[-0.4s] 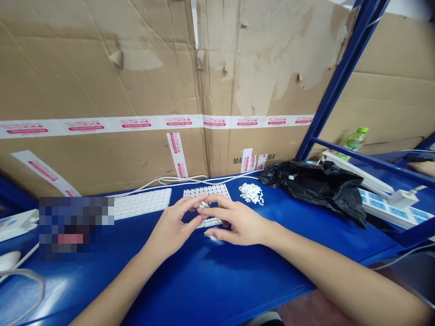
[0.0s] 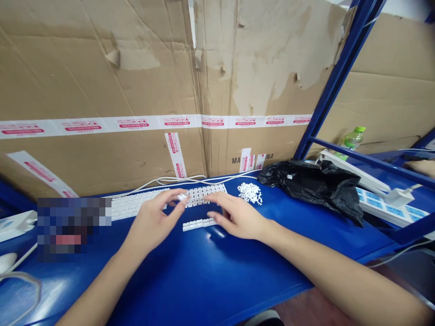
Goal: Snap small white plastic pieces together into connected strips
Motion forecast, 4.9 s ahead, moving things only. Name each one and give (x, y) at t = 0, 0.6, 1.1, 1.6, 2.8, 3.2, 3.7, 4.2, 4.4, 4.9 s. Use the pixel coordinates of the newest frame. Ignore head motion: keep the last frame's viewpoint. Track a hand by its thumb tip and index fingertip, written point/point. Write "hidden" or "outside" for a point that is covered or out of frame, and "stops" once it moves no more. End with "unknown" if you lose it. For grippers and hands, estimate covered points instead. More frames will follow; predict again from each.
small white square plastic piece: (181, 197) (173, 205) (174, 206) (174, 205) (193, 203) (199, 206) (201, 209) (202, 211) stops
left hand: (188, 201)/(188, 194) (180, 204)/(180, 206) (180, 205)/(180, 208) (181, 205)/(181, 207) (196, 205)/(199, 196) (202, 209)/(205, 197) (205, 213)/(209, 201) (207, 215)/(209, 205) (206, 216)/(209, 206) (207, 217)/(209, 209)
right hand: (213, 216)/(203, 202) (223, 207)/(210, 207) (223, 207)/(210, 205) (223, 208)/(210, 205) (244, 187)/(239, 190) (232, 191)/(230, 191) (223, 214)/(220, 210) (221, 219)/(217, 215) (221, 220)/(216, 215) (220, 215)/(220, 205)

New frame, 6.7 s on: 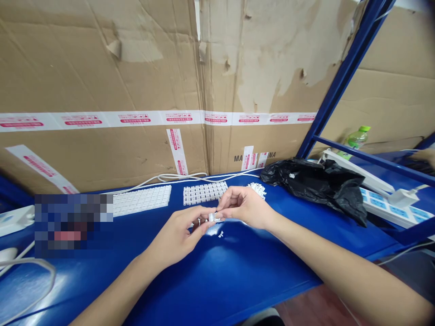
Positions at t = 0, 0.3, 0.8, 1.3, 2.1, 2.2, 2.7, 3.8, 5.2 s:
small white square plastic piece: (211, 217) (212, 215) (206, 207) (212, 213) (212, 217) (214, 215) (224, 197) (229, 216) hidden
left hand: (212, 221)/(220, 213) (211, 219)/(219, 211) (207, 211)/(211, 203) (212, 218)/(218, 209) (212, 221)/(219, 218) (212, 222)/(219, 218) (200, 208)/(204, 199) (204, 225)/(207, 217) (204, 221)/(206, 222)
right hand: (216, 219)/(222, 209) (217, 215)/(222, 207) (222, 203)/(222, 197) (217, 212)/(219, 207) (213, 219)/(214, 204) (212, 220)/(213, 207) (225, 196)/(222, 193) (229, 223)/(223, 219) (217, 221)/(214, 218)

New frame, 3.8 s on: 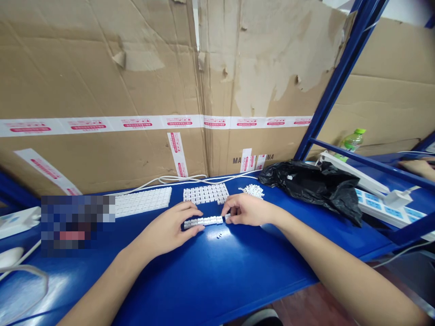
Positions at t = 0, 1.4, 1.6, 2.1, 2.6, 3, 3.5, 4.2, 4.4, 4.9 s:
small white square plastic piece: hidden hidden hidden hidden (221, 202) (219, 202) (218, 203) (225, 207) (229, 209) (231, 210)
left hand: (203, 225)/(206, 218) (203, 222)/(205, 222) (202, 222)/(205, 222) (200, 219)/(203, 212) (200, 214)/(203, 213) stops
right hand: (227, 223)/(222, 220) (216, 222)/(213, 218) (216, 222)/(213, 219) (227, 196)/(224, 197) (228, 204)/(219, 205) (229, 205)/(221, 208) (229, 204)/(217, 207) (235, 202)/(224, 210) (237, 203)/(227, 208) (235, 210)/(231, 214)

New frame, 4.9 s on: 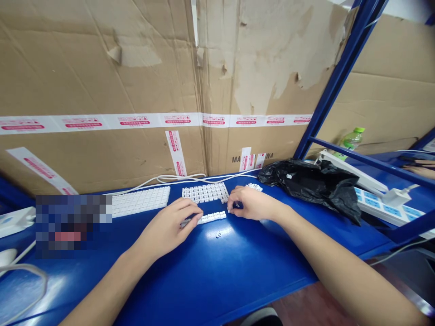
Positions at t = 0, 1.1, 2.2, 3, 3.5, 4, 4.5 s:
small white square plastic piece: (230, 209) (199, 202) (210, 209) (207, 208) (206, 207) (210, 209) (211, 210)
left hand: (201, 215)/(205, 216) (204, 206)/(201, 199) (212, 215)/(216, 208) (212, 213)/(209, 205) (211, 213)/(206, 207) (212, 216)/(211, 208) (212, 215)/(213, 208)
right hand: (235, 210)/(231, 213) (226, 234)/(220, 238) (219, 212)/(218, 217) (228, 196)/(225, 199) (241, 202)/(236, 204) (226, 205)/(228, 202) (222, 212)/(226, 210)

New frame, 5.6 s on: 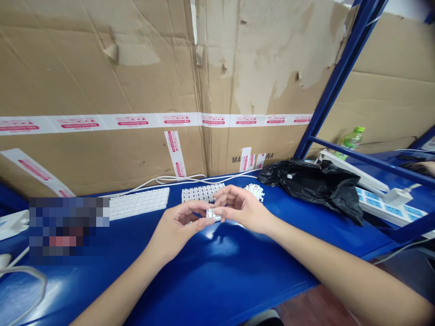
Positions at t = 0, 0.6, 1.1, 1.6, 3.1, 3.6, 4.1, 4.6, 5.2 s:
strip of white plastic pieces: (213, 220) (213, 220) (213, 220) (203, 222) (212, 222) stops
small white square plastic piece: (210, 214) (226, 198) (233, 214) (228, 214) hidden hidden hidden hidden hidden
small white square plastic piece: hidden hidden hidden hidden (224, 200) (226, 206) (223, 199) (206, 212) (207, 213)
left hand: (213, 220)/(211, 210) (200, 206)/(202, 204) (184, 200)/(189, 197) (198, 226)/(201, 214) (188, 209)/(185, 212) (189, 206)/(189, 210) (205, 208)/(205, 212) (210, 214)/(207, 205) (210, 214)/(209, 207)
right hand: (214, 216)/(215, 201) (223, 203)/(223, 197) (232, 213)/(229, 215) (224, 223)/(220, 218) (230, 197)/(221, 198) (229, 210)/(220, 206) (223, 205)/(221, 202) (235, 189)/(230, 182) (244, 195)/(236, 199)

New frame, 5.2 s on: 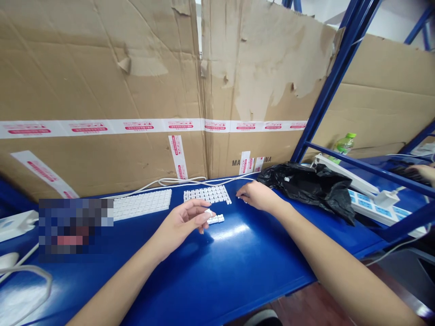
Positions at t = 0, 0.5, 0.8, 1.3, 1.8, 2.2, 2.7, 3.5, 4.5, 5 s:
right hand: (243, 197)/(236, 201) (244, 197)/(239, 200) (237, 194)/(234, 195) (222, 213)/(222, 210) (219, 215)/(218, 208) (219, 213)/(218, 202) (217, 213)/(213, 208) (217, 212)/(215, 211) (220, 205)/(217, 195) (220, 206)/(218, 195)

